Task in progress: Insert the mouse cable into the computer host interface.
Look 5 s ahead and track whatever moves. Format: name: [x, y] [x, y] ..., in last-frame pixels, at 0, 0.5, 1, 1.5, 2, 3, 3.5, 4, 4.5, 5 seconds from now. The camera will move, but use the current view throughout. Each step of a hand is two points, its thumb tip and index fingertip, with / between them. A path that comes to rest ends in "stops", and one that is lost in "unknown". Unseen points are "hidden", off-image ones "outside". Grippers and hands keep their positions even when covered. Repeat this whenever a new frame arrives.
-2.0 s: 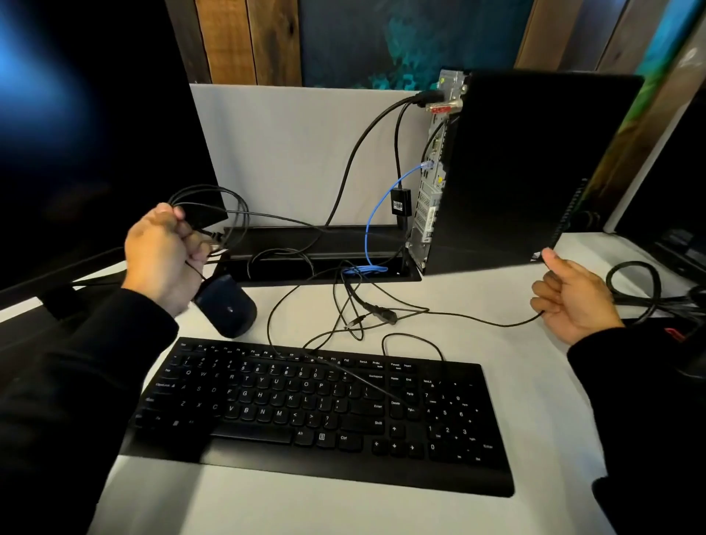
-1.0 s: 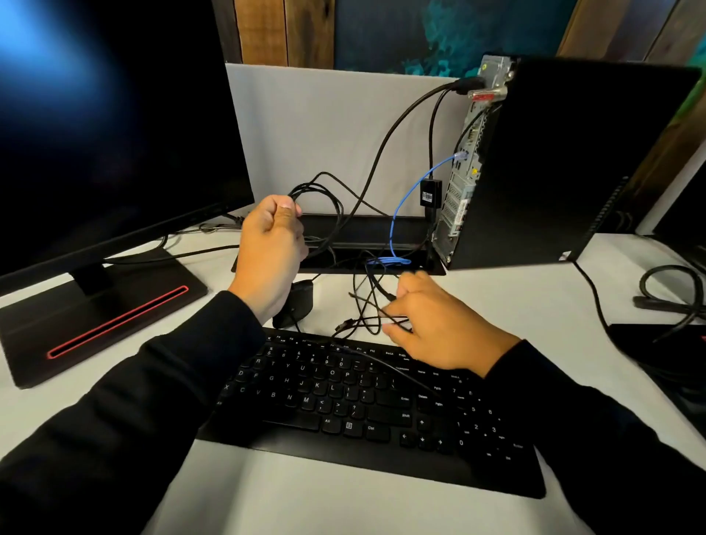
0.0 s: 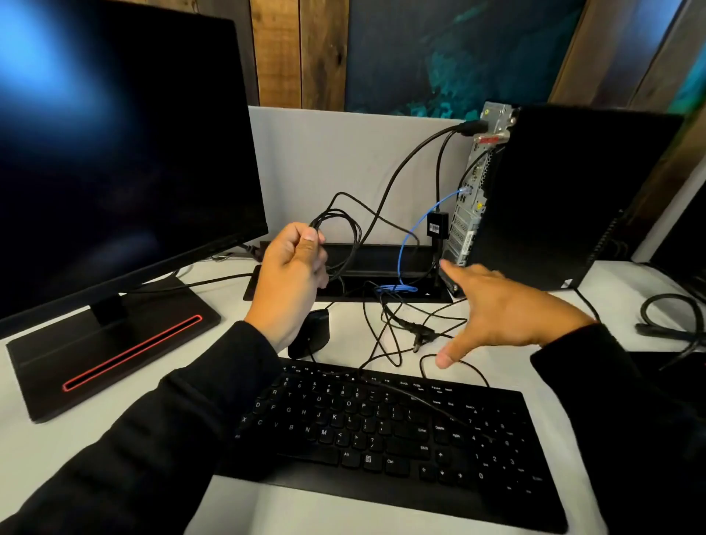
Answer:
black wired mouse with red wheel: [311, 333] [318, 336] [321, 339] [350, 340] [382, 312] [393, 338] [426, 336] [434, 338] [414, 334] [456, 342]
coiled black mouse USB cable: [336, 237] [359, 234] [366, 219] [386, 224] [399, 218] [402, 251] [443, 202] [441, 210] [382, 217] [450, 238]
left hand: [309, 234]/[323, 248] [341, 249]/[355, 255] [349, 223]/[361, 253] [354, 251]/[372, 254] [376, 201]/[374, 236] [416, 204]/[417, 258] [409, 157]/[407, 197] [416, 191]/[417, 214] [352, 197]/[368, 210] [447, 233]/[437, 255]
right hand: [433, 366]/[439, 260] [371, 227]/[363, 233] [354, 217]/[354, 209] [411, 215]/[390, 194] [418, 180]/[427, 227] [424, 209]/[423, 232] [461, 197]/[441, 188] [467, 187]/[462, 212] [441, 266]/[424, 258] [440, 286]/[453, 300]

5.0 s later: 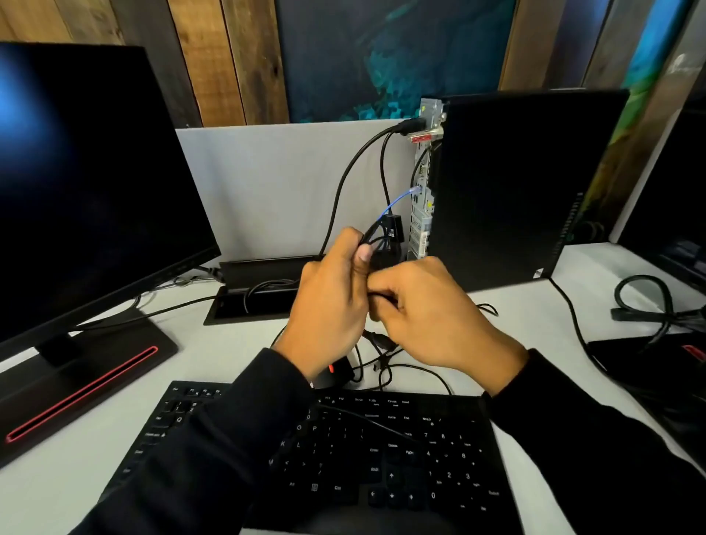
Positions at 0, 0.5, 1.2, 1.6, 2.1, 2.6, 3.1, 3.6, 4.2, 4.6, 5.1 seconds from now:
black wired mouse with red wheel: [339, 372] [344, 373] [349, 370] [352, 373] [323, 364] [289, 365] [243, 388] stops
coiled black mouse USB cable: [375, 248] [397, 274] [393, 265] [396, 253] [321, 230] [299, 271] [296, 314] [243, 276] [281, 293] [308, 311] [287, 284]
left hand: [369, 244]/[361, 267] [385, 252]/[389, 295] [372, 261]/[371, 292] [377, 245]/[380, 276] [273, 197]/[284, 220] [256, 259]/[271, 283] [270, 303]/[279, 335] [185, 254]/[197, 275] [242, 278]/[258, 301] [272, 286]/[291, 312] [233, 277]/[247, 291]
right hand: [374, 298]/[384, 313] [379, 310]/[376, 242] [423, 256]/[421, 267] [423, 236]/[418, 241] [442, 284]/[439, 293] [389, 277]/[392, 303] [332, 314]/[340, 306] [427, 262]/[445, 296] [379, 282]/[362, 278] [345, 311]/[338, 305] [341, 311]/[347, 272]

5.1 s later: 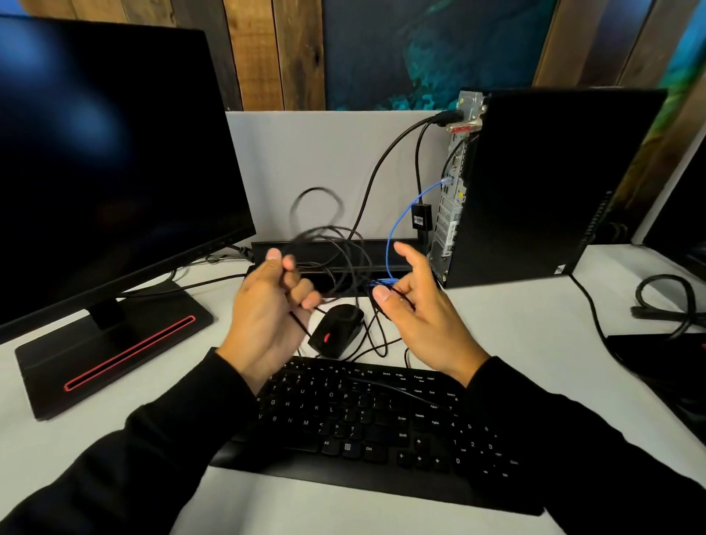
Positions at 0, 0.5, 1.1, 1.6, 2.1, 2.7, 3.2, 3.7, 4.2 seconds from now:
coiled black mouse USB cable: [329, 259] [247, 263] [293, 261] [300, 261] [278, 277] [334, 280] [344, 307] stops
left hand: [278, 250]/[293, 263] [185, 236]/[207, 249] [244, 232]/[264, 245] [265, 245]/[285, 255] [239, 269]/[254, 270] [297, 256]/[311, 270] [325, 262]/[340, 271] [322, 276]/[333, 286] [326, 278]/[339, 285]
right hand: [379, 287]/[385, 251] [428, 331]/[440, 346] [467, 294]/[466, 310] [386, 287]/[363, 284] [524, 199]/[498, 201] [373, 284]/[360, 265] [333, 363]/[338, 334] [346, 344]/[357, 335] [350, 345]/[361, 339]

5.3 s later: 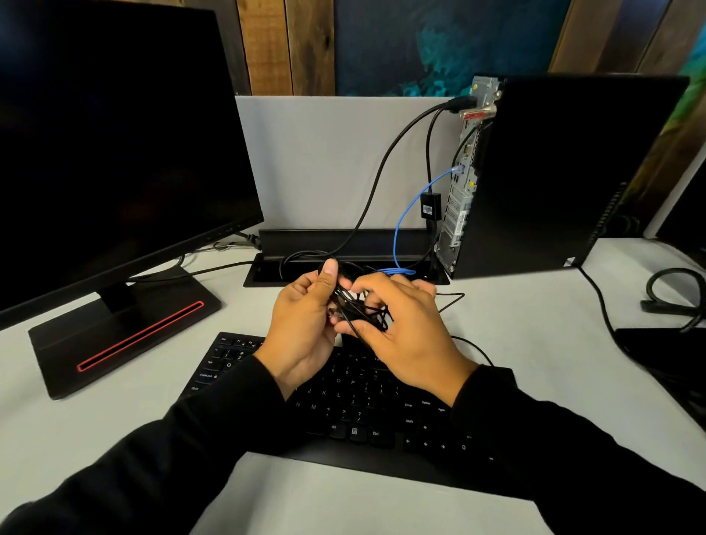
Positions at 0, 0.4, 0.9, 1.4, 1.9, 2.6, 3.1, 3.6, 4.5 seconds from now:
coiled black mouse USB cable: [353, 303] [349, 300] [334, 276] [368, 280] [373, 294] [381, 278] [382, 289] [384, 286] [385, 261]
left hand: [336, 260]/[343, 282] [338, 266]/[336, 279] [331, 280]/[331, 277] [352, 275]/[367, 265] [359, 264]/[381, 280] [325, 257]/[322, 251] [356, 231]/[365, 237] [361, 261]/[341, 263] [345, 207]/[342, 221]
right hand: [339, 323]/[347, 286] [369, 324]/[331, 298] [329, 309]/[316, 305] [372, 292]/[378, 288] [381, 279]/[408, 271] [400, 261]/[404, 274] [406, 263]/[395, 253] [389, 301]/[411, 314] [420, 255]/[421, 291]

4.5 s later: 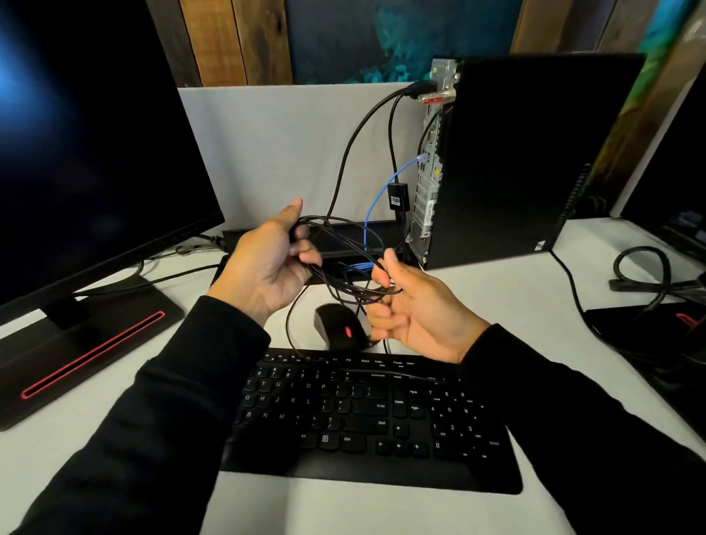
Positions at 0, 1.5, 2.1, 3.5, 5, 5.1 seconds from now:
black wired mouse with red wheel: [341, 329] [361, 292] [501, 304] [462, 232] stops
coiled black mouse USB cable: [347, 259] [470, 180] [465, 193] [429, 198] [446, 216] [448, 223]
left hand: [303, 203]/[299, 219] [373, 285]/[377, 273] [521, 331]/[477, 310] [412, 164]/[419, 181] [427, 194]/[430, 185] [426, 217]/[436, 204]
right hand: [383, 250]/[386, 288] [480, 145]/[476, 164] [479, 166]/[469, 157] [462, 62]/[474, 32] [453, 172]/[444, 181] [464, 176]/[456, 184]

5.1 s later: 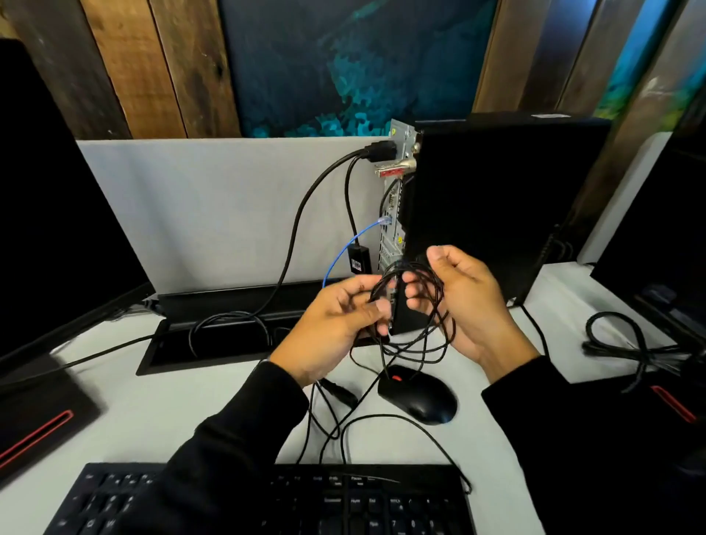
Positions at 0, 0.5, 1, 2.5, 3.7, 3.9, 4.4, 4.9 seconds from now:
black wired mouse with red wheel: [418, 395] [418, 395] [418, 395] [418, 395] [471, 446] [479, 452] hidden hidden
coiled black mouse USB cable: [410, 309] [396, 346] [390, 364] [415, 367] [362, 335] [365, 339] [372, 341] [352, 339]
left hand: [386, 304]/[397, 287] [371, 317]/[385, 305] [366, 335]/[371, 332] [387, 346]/[397, 350] [325, 313]/[334, 331] [329, 319]/[339, 337] [331, 322]/[347, 339] [311, 323]/[326, 338]
right hand: [427, 252]/[419, 263] [422, 293]/[402, 317] [393, 347]/[390, 331] [458, 289]/[454, 294] [425, 420]/[417, 386] [434, 426]/[417, 383] [382, 402]/[403, 392] [401, 389]/[436, 400]

